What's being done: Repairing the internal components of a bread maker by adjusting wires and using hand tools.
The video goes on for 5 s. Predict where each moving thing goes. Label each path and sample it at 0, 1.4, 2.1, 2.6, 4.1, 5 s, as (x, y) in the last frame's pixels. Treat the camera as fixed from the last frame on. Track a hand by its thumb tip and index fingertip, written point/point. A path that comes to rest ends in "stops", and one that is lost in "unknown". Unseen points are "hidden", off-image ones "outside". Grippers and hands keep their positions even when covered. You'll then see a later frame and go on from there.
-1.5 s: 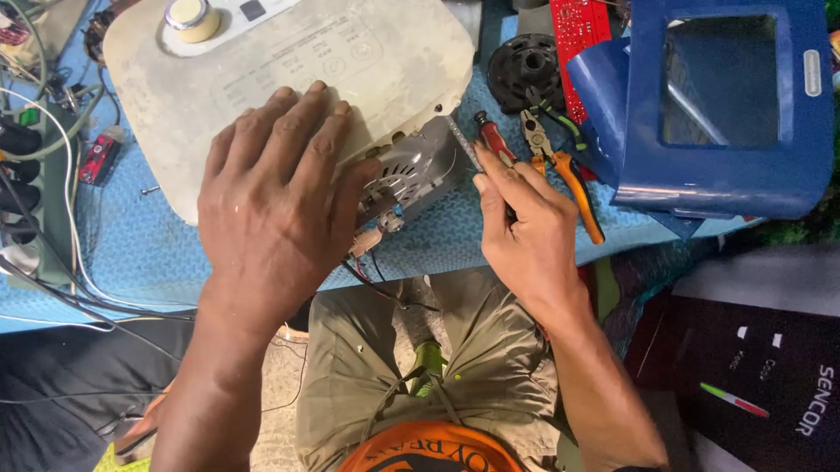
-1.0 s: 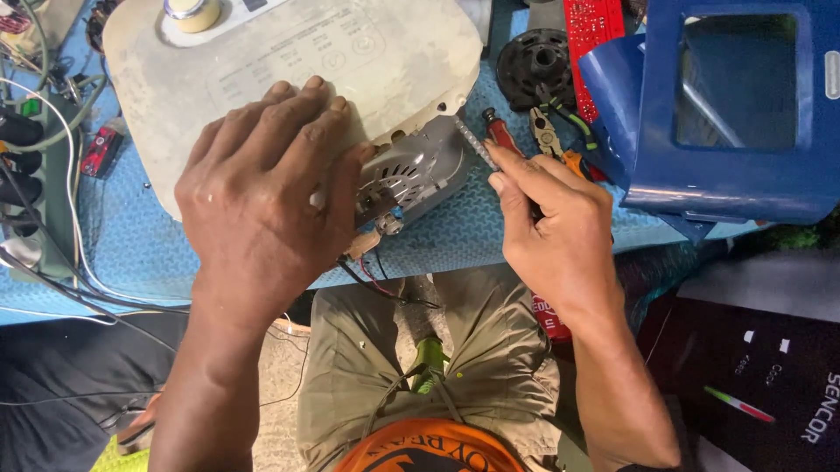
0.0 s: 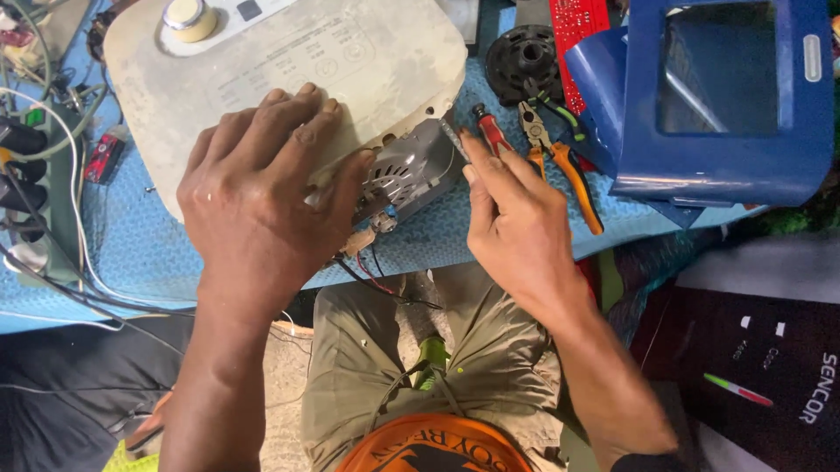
bread maker body with cream control panel: (286, 97) (266, 105) (282, 93) (317, 108) stops
long metal screwdriver shaft: (466, 153) (448, 160) (466, 169) (438, 186) (434, 191) (445, 191)
left hand: (370, 145)/(338, 113) (348, 152)/(309, 118) (361, 139)/(329, 116) (448, 273)/(433, 249) (453, 232)/(444, 217) (458, 208)/(468, 208)
right hand: (478, 179)/(466, 138) (465, 178)/(454, 141) (481, 207)/(482, 180) (455, 218)/(450, 188) (444, 216)/(450, 209) (461, 215)/(466, 197)

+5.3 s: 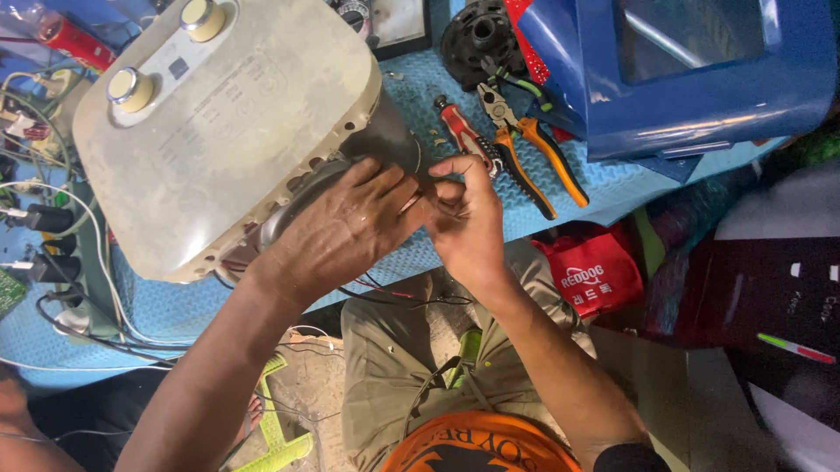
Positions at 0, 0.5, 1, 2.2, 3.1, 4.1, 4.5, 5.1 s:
bread maker body with cream control panel: (239, 131) (239, 131) (239, 131) (230, 148) (277, 151) stops
long metal screwdriver shaft: (400, 191) (405, 197) (402, 201) (117, 349) (169, 280) (422, 291) (416, 269) (410, 269)
orange-handled pliers: (518, 139) (518, 139) (528, 170) (449, 91) (488, 160) (521, 291) (503, 303) (494, 308)
left hand: (414, 206)/(416, 209) (420, 219)/(432, 182) (417, 220)/(413, 208) (117, 354)/(157, 338) (176, 279)/(181, 242) (475, 327)/(453, 334) (461, 292)/(441, 298) (452, 290)/(430, 298)
right hand: (414, 210)/(435, 178) (522, 181)/(534, 150) (519, 223)/(535, 175) (422, 141)/(421, 82) (454, 211)/(476, 150) (501, 312)/(507, 281) (481, 322)/(486, 296) (473, 325)/(476, 310)

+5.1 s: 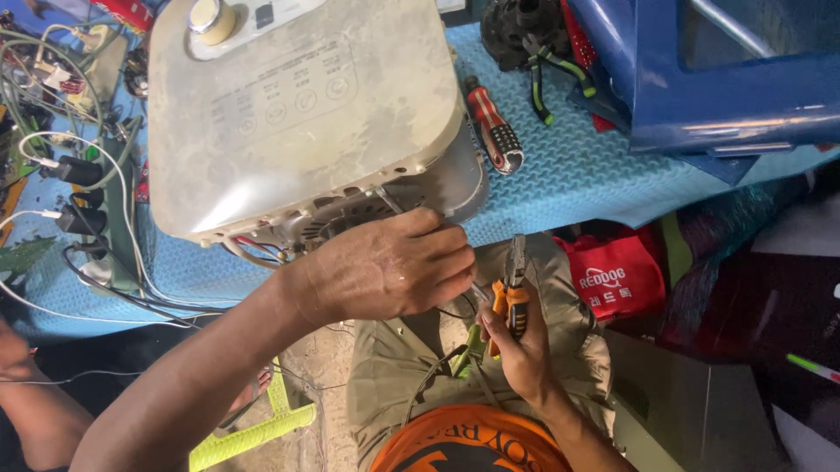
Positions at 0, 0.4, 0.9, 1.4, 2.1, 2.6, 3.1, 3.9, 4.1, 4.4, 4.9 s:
long metal screwdriver shaft: (430, 244) (429, 242) (433, 230) (423, 232) (424, 218) (425, 218) (427, 217) (426, 202) (429, 200) stops
orange-handled pliers: (511, 296) (499, 340) (496, 319) (496, 318) (493, 317) (481, 319) (479, 320) (482, 312) (481, 305) stops
left hand: (472, 270)/(448, 276) (452, 254)/(452, 258) (449, 246)/(443, 245) (448, 243)/(432, 245) (452, 236)/(438, 238) (450, 237)/(439, 235) (449, 234)/(435, 235) (439, 224)/(435, 220) (453, 222)/(440, 219) (455, 221)/(440, 224) (458, 223)/(435, 224)
right hand: (488, 311)/(492, 296) (489, 345)/(479, 335) (489, 323)/(477, 317) (489, 330)/(481, 318) (481, 334)/(483, 321) (470, 336)/(469, 323) (467, 340)/(465, 326) (469, 332)/(467, 316) (468, 326)/(464, 312) (469, 323)/(464, 310) (472, 325)/(468, 303)

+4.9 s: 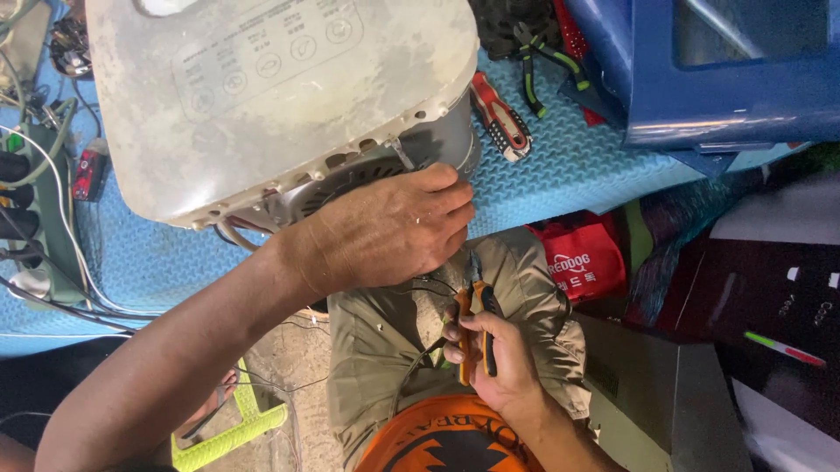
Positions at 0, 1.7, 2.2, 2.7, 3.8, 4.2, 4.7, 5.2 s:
orange-handled pliers: (475, 302) (484, 327) (492, 327) (492, 328) (490, 328) (491, 327) (494, 323) (482, 306)
right hand: (463, 323)/(458, 301) (475, 342)/(475, 323) (482, 339)/(481, 322) (483, 340)/(484, 327) (483, 339)/(482, 319) (482, 339)/(478, 327) (482, 340)/(487, 313) (474, 316)/(472, 300)

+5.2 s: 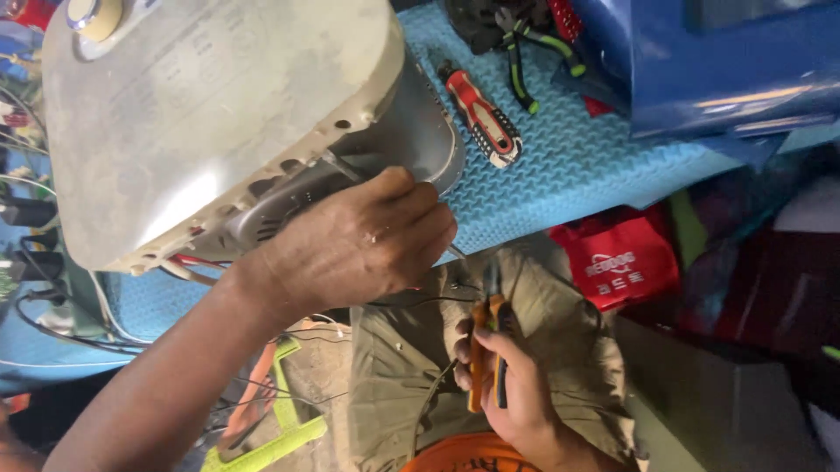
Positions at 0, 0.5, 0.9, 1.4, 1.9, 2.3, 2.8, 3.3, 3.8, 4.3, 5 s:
bread maker body with cream control panel: (234, 115) (234, 115) (234, 115) (202, 87) (186, 116) stops
long metal screwdriver shaft: (394, 206) (404, 200) (399, 205) (391, 205) (403, 231) (410, 232) (406, 240) (410, 233) (407, 224) (408, 230) (401, 223)
orange-handled pliers: (490, 320) (480, 321) (520, 308) (460, 99) (547, 262) (465, 325) (476, 341) (469, 324) (467, 321) (479, 311) (471, 322)
left hand: (452, 225)/(415, 235) (430, 231)/(408, 231) (420, 230)/(409, 237) (413, 234)/(411, 238) (417, 262)/(412, 257) (414, 252)/(393, 259) (403, 251)/(385, 262) (410, 250)/(387, 262) (412, 247)/(386, 266) (405, 251)/(382, 271) (410, 246)/(380, 266)
right hand: (480, 331)/(479, 313) (467, 337)/(455, 316) (464, 344)/(473, 292) (451, 174)/(438, 108) (504, 316)/(511, 299) (467, 349)/(455, 332) (461, 356)/(451, 328) (453, 343)/(449, 326) (457, 340)/(452, 318) (462, 331)/(464, 318) (456, 338)/(457, 319)

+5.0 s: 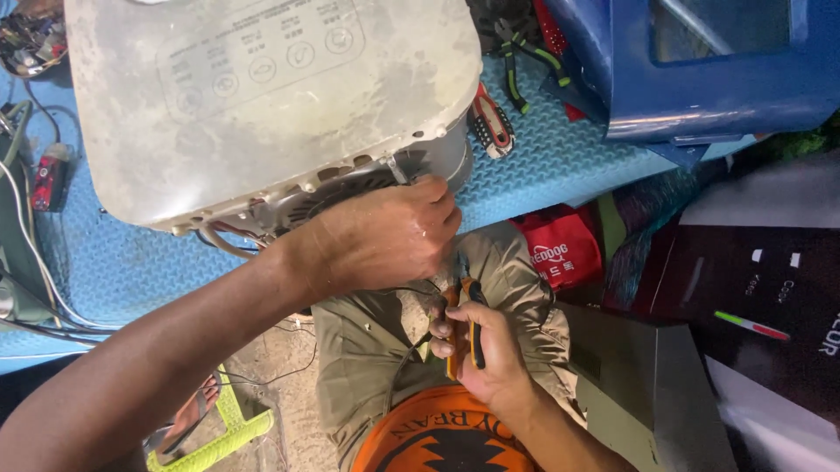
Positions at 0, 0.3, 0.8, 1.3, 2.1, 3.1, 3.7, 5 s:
long metal screwdriver shaft: (420, 210) (423, 207) (425, 204) (426, 208) (423, 206) (419, 197) (414, 190) (417, 190)
orange-handled pliers: (462, 302) (459, 301) (461, 309) (459, 304) (454, 302) (459, 302) (462, 284) (463, 288)
left hand: (428, 230)/(398, 248) (434, 234)/(407, 243) (433, 238)/(415, 228) (450, 245)/(435, 232) (446, 240)/(431, 232) (449, 242)/(427, 227) (444, 232)/(422, 220) (455, 240)/(435, 228)
right hand: (449, 317)/(449, 299) (444, 318)/(444, 304) (450, 331)/(451, 314) (447, 324)/(446, 311) (443, 322)/(442, 301) (451, 332)/(457, 340) (449, 322)/(442, 301) (449, 336)/(440, 311)

